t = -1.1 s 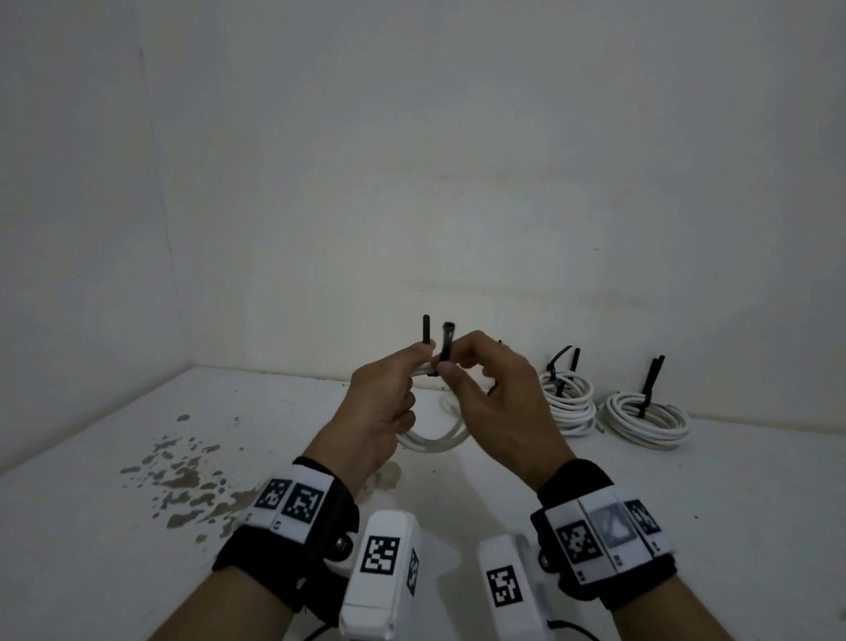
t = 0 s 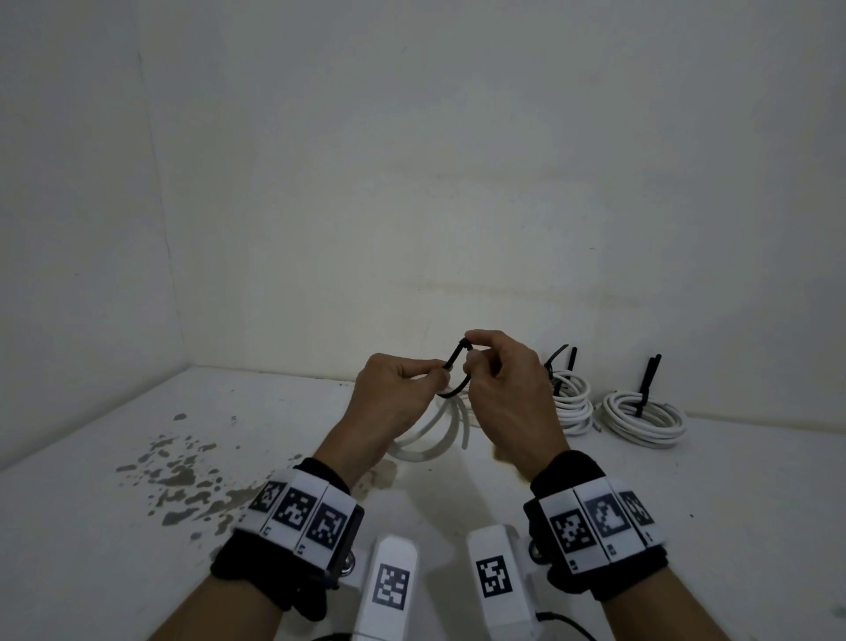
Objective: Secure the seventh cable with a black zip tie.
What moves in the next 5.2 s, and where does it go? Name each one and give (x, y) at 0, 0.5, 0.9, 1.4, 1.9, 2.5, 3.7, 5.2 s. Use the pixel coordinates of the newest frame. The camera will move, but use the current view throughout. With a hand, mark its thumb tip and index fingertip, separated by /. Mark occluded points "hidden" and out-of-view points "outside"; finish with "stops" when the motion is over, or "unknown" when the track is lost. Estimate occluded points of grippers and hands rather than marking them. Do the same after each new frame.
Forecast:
small coiled white cable: (430, 428) (413, 423) (415, 425) (415, 428) (413, 429) (410, 429) (440, 424) (438, 416)
black zip tie: (456, 359) (448, 359) (451, 358) (452, 362) (450, 363) (447, 366) (469, 355) (454, 398)
left hand: (443, 367)/(455, 361) (434, 359)/(443, 359) (432, 367)/(443, 363) (436, 369)/(449, 366) (434, 369)/(445, 367) (428, 369)/(440, 369) (447, 350)/(458, 370) (416, 327)/(445, 370)
right hand: (478, 355)/(463, 338) (467, 351)/(457, 342) (474, 346)/(460, 337) (476, 350)/(459, 342) (476, 353)/(458, 346) (470, 357)/(455, 349) (489, 327)/(495, 340) (461, 359)/(442, 398)

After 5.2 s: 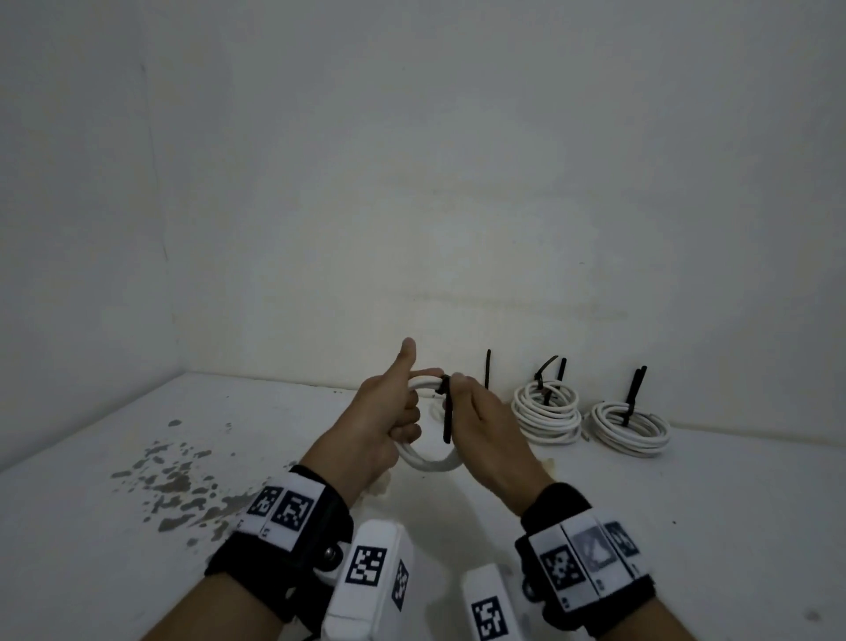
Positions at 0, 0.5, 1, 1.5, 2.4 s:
small coiled white cable: (431, 424) (414, 415) (458, 442) (462, 392) (467, 406)
black zip tie: (447, 407) (422, 392) (461, 414) (462, 367) (467, 382)
left hand: (411, 338)/(438, 380) (399, 351)/(410, 365) (435, 415)/(441, 427) (444, 377)/(440, 386) (444, 395)/(437, 409)
right hand: (454, 370)/(435, 407) (447, 405)/(433, 408) (494, 430)/(490, 422) (484, 394)/(473, 393) (485, 409)/(492, 420)

